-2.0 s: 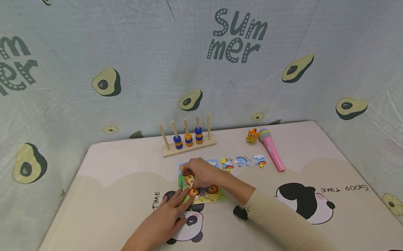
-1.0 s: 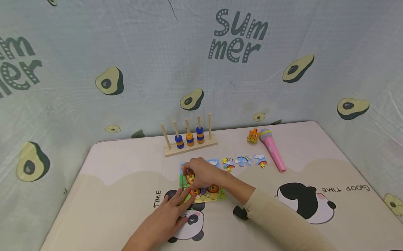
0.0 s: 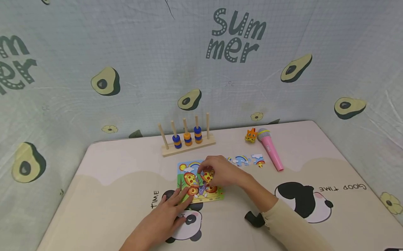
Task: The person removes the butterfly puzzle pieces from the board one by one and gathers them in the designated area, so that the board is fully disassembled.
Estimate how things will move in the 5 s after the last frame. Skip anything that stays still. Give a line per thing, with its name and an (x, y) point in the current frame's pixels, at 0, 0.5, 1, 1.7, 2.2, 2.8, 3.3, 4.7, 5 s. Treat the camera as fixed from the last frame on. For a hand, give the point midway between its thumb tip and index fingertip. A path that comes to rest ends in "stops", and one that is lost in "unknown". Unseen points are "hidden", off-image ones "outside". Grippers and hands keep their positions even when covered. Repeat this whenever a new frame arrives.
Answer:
puzzle piece with yellow wing and green tree: (205, 177) (217, 175) (226, 176) (230, 178) (231, 177) (231, 178) hidden hidden hidden
right hand: (201, 180) (213, 179) (224, 179) (229, 179) (230, 179) (229, 179) (215, 179) (196, 180) (196, 180)

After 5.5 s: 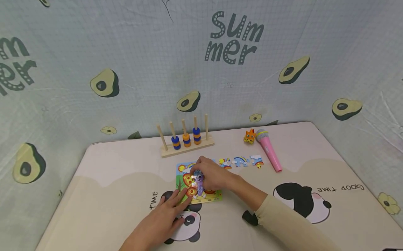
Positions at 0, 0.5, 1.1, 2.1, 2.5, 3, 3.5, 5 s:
puzzle piece with purple butterfly face: (199, 179) (198, 179) (199, 179) (209, 177) (219, 176) (233, 177) (244, 177) (245, 178)
right hand: (195, 181) (193, 182) (192, 183) (205, 179) (216, 178) (230, 177) (240, 176) (240, 173)

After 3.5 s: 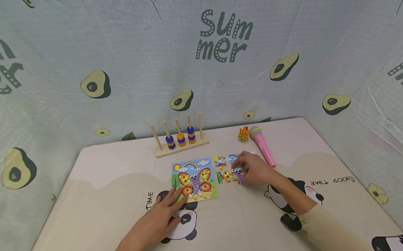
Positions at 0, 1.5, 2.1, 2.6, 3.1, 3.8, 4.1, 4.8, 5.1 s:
right hand: (235, 173) (235, 170) (209, 177) (200, 178) (198, 178) (199, 181) stops

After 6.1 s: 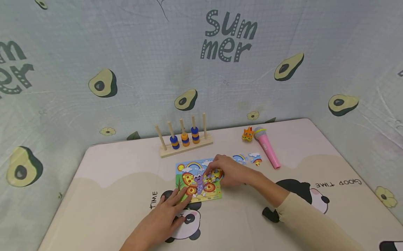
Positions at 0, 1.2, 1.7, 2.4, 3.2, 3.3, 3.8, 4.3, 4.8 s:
puzzle piece with yellow spotted wing: (216, 174) (250, 170) (258, 171) stops
left hand: (188, 208) (186, 207) (187, 207) (187, 208) (187, 208) (187, 208) (186, 207) (183, 212) (181, 214)
right hand: (211, 180) (245, 174) (255, 175) (258, 175) (257, 175) (257, 174) (241, 171) (211, 181) (189, 190)

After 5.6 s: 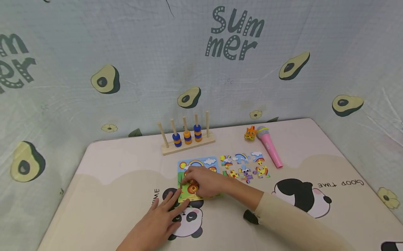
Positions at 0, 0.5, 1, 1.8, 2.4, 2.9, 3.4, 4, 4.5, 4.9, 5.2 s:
green corner puzzle piece with orange wing: (189, 192) (189, 192) (188, 191) (189, 191) (188, 191) (194, 190) (208, 189) (223, 190) (232, 192) stops
right hand: (187, 190) (189, 190) (187, 190) (184, 193) (184, 194) (192, 191) (206, 191) (221, 191) (231, 193) stops

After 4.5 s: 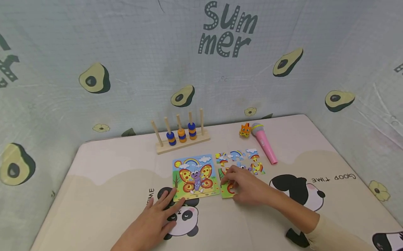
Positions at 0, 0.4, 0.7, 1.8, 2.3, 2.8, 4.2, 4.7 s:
right hand: (226, 191) (228, 191) (227, 192) (222, 190) (205, 187) (191, 188) (191, 191) (191, 192)

